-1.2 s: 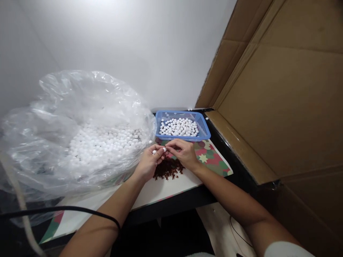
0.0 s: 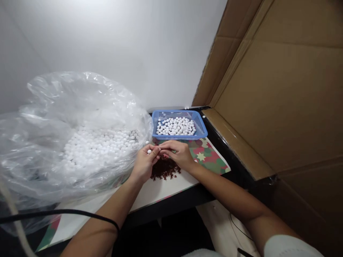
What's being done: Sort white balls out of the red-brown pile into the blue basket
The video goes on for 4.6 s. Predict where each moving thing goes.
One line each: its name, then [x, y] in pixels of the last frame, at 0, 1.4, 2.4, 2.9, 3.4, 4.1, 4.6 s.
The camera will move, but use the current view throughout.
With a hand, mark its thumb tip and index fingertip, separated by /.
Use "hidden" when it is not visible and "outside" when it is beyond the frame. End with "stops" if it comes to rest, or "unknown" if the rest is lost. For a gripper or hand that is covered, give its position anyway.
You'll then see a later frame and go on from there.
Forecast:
small white ball: [149, 151] [155, 146] [165, 159] hidden hidden [157, 147] [159, 146]
left hand: [161, 147]/[158, 152] [156, 143]/[159, 145] [166, 159]/[169, 158] unknown
right hand: [161, 151]/[158, 148] [166, 150]/[164, 153] [169, 152]/[171, 152] unknown

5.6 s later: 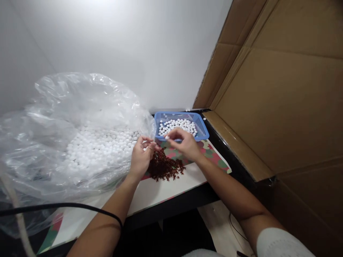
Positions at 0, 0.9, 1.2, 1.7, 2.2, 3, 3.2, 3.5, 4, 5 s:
small white ball: [145, 148] [158, 150] [164, 148] [165, 150] [170, 139] hidden hidden hidden hidden hidden
left hand: [156, 141]/[153, 143] [165, 148]/[164, 148] [165, 147]/[164, 147] [166, 150]/[165, 150] [157, 141]/[154, 145] [163, 154]/[164, 152] [162, 148]/[162, 147] [165, 149]/[162, 148] stops
right hand: [170, 137]/[169, 135] [168, 149]/[168, 149] [169, 148]/[169, 149] [168, 150]/[169, 151] [173, 141]/[170, 137] [168, 150]/[167, 152] [170, 147]/[170, 148] [169, 147]/[170, 149] [167, 149]/[168, 149] [167, 147]/[167, 147]

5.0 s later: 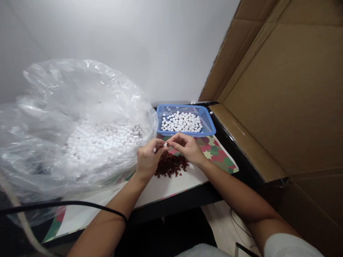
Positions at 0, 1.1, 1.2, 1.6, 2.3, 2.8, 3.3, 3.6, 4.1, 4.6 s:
small white ball: [165, 144] [166, 144] [166, 144] [167, 145] [166, 144] [161, 124] hidden hidden hidden hidden
small white ball: [155, 150] hidden hidden hidden [154, 149] [154, 145] [155, 141] [156, 138] [163, 148] [165, 149]
left hand: [168, 147]/[165, 145] [166, 146]/[166, 144] [166, 146]/[167, 145] [167, 147]/[168, 146] [168, 146]/[167, 142] [164, 121]/[164, 122] [173, 91]/[172, 95] [161, 126]/[160, 140] [165, 148]/[164, 148] [166, 150]/[167, 147]
right hand: [169, 144]/[169, 144] [169, 146]/[170, 146] [169, 147]/[171, 146] [169, 147]/[172, 147] [174, 142]/[177, 142] [178, 132]/[178, 133] [179, 132]/[179, 132] [179, 137]/[179, 135] [170, 150]/[171, 151] [168, 151]/[169, 150]

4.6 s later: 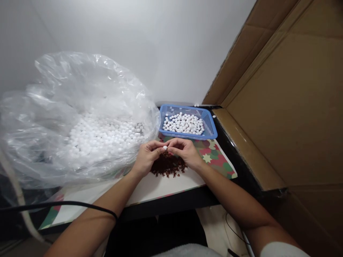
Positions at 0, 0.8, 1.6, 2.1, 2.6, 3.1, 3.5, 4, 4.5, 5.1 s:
left hand: [166, 149]/[167, 147] [167, 147]/[165, 145] [169, 150]/[168, 148] [171, 152]/[170, 150] [170, 151]/[170, 149] [168, 150]/[169, 147] [167, 152]/[169, 148] [167, 148]/[169, 144] [167, 133]/[175, 119] [169, 151]/[169, 149]
right hand: [168, 150]/[169, 150] [188, 132]/[183, 130] [172, 150]/[172, 150] [171, 147]/[172, 146] [172, 147]/[171, 147] [170, 150]/[171, 150] [170, 151]/[170, 150] [170, 148]/[171, 145] [181, 137]/[182, 139] [170, 147]/[170, 146]

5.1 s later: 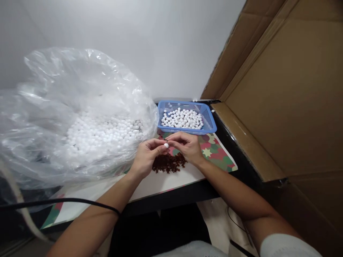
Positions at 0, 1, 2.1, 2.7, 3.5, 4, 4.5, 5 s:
left hand: [168, 146]/[168, 145] [165, 147]/[163, 147] [121, 130]/[121, 128] [117, 117]/[114, 118] [166, 140]/[169, 139] [168, 140]/[165, 139] [167, 140]/[166, 139] [169, 142]/[168, 142]
right hand: [169, 142]/[168, 141] [167, 148]/[163, 146] [172, 152]/[168, 154] [170, 151]/[167, 150] [172, 142]/[172, 139] [172, 142]/[174, 139] [173, 140]/[174, 137] [170, 144]/[170, 143]

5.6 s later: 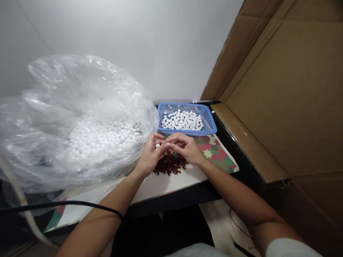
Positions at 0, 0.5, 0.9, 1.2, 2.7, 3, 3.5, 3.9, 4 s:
small white ball: [158, 146] [162, 143] [166, 144] [166, 145] hidden hidden hidden hidden hidden
small white ball: hidden [155, 146] [156, 147] [156, 147] [164, 144] [165, 144] [167, 145] [167, 144] hidden
right hand: [170, 145]/[168, 142] [178, 139]/[172, 139] [170, 147]/[171, 147] [170, 147]/[170, 147] [174, 152]/[173, 153] [173, 150]/[172, 150] [170, 147]/[170, 146] [168, 147]/[166, 143] [170, 145]/[167, 142]

